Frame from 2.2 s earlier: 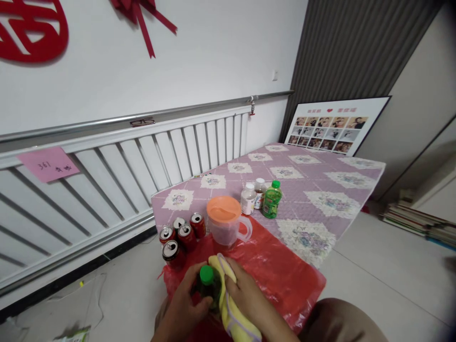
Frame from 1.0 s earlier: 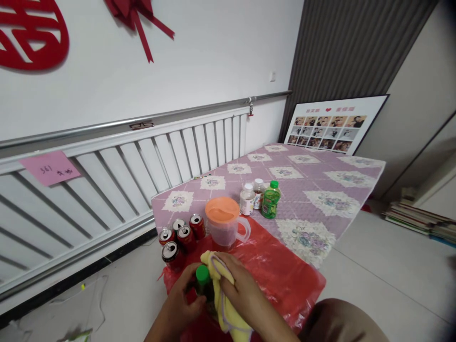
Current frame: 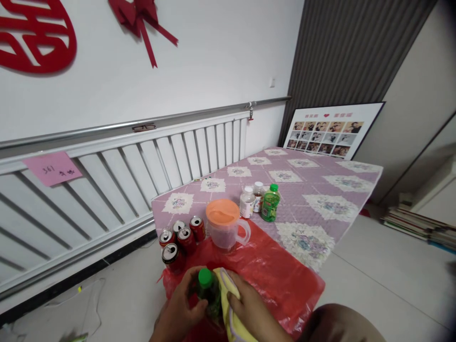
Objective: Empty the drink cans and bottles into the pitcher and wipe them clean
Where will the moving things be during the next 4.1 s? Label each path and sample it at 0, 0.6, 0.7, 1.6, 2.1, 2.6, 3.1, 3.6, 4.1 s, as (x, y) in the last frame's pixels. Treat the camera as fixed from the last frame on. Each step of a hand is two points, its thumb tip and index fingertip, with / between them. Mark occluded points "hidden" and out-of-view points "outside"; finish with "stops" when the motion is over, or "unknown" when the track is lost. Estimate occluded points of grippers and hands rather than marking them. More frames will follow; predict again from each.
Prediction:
yellow cloth: (232, 308) hidden hidden (236, 305) (227, 297) (228, 300) (228, 294) (228, 289) (229, 298)
left hand: (205, 300)/(205, 270) (203, 299)/(205, 278) (203, 299)/(206, 277) (204, 305)/(204, 272) (208, 305)/(202, 271) (204, 305)/(204, 274) (202, 305)/(201, 273) (206, 302)/(196, 270) (211, 311)/(203, 276)

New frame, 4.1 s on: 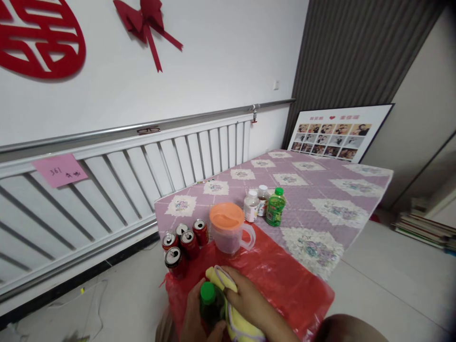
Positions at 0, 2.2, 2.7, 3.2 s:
green tea bottle with green cap: (211, 308) (201, 308) (195, 296) hidden
left hand: (215, 320)/(206, 283) (190, 313)/(176, 273) (193, 302)/(175, 273) unknown

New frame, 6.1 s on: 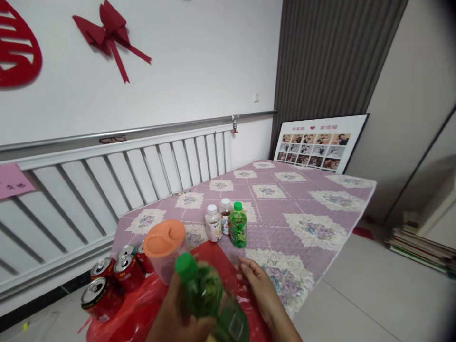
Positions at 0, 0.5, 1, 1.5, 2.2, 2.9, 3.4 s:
green tea bottle with green cap: (212, 301) (229, 250) (229, 242) (232, 240) (230, 238) (221, 232) (224, 233)
left hand: (209, 299)/(194, 267) (235, 243)/(223, 225) (215, 214)/(214, 215) (217, 215)/(214, 215) (218, 213)/(216, 210) (219, 216)/(220, 212) (225, 218)/(224, 212)
right hand: (240, 262)/(237, 258) (249, 259)/(239, 249) (248, 256)/(245, 243) (251, 252)/(251, 239) (242, 253)/(244, 239) (255, 246)/(253, 244) (254, 247)/(252, 244)

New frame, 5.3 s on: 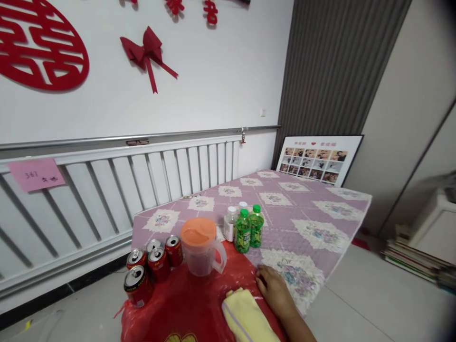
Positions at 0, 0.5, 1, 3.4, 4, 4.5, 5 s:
red drink can with dark rim: (138, 287) (138, 287) (138, 287) (146, 298) (177, 322) (178, 323) (182, 322)
right hand: (259, 277)/(255, 276) (260, 270)/(262, 268) (247, 302)/(248, 281) (242, 317)/(242, 296) (243, 322)/(241, 299) (238, 310)/(240, 289) unknown

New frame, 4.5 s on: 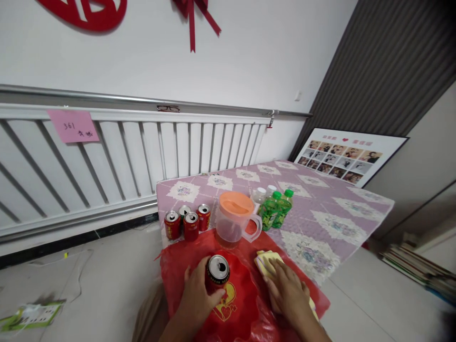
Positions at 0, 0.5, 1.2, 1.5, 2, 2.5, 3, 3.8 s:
clear pitcher with orange lid: (234, 218) (234, 218) (233, 214) (255, 217) (282, 260) (279, 273) (271, 272) (268, 271)

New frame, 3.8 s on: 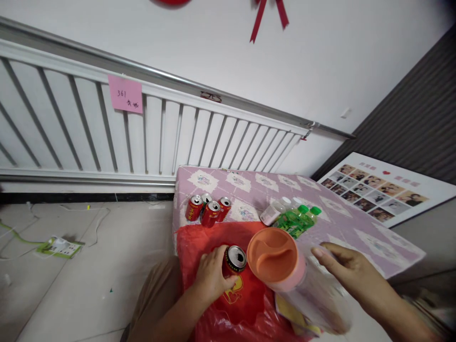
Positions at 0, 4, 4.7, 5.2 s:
right hand: (309, 246)/(320, 267) (295, 239)/(310, 258) (294, 238)/(302, 257) (295, 239)/(303, 258)

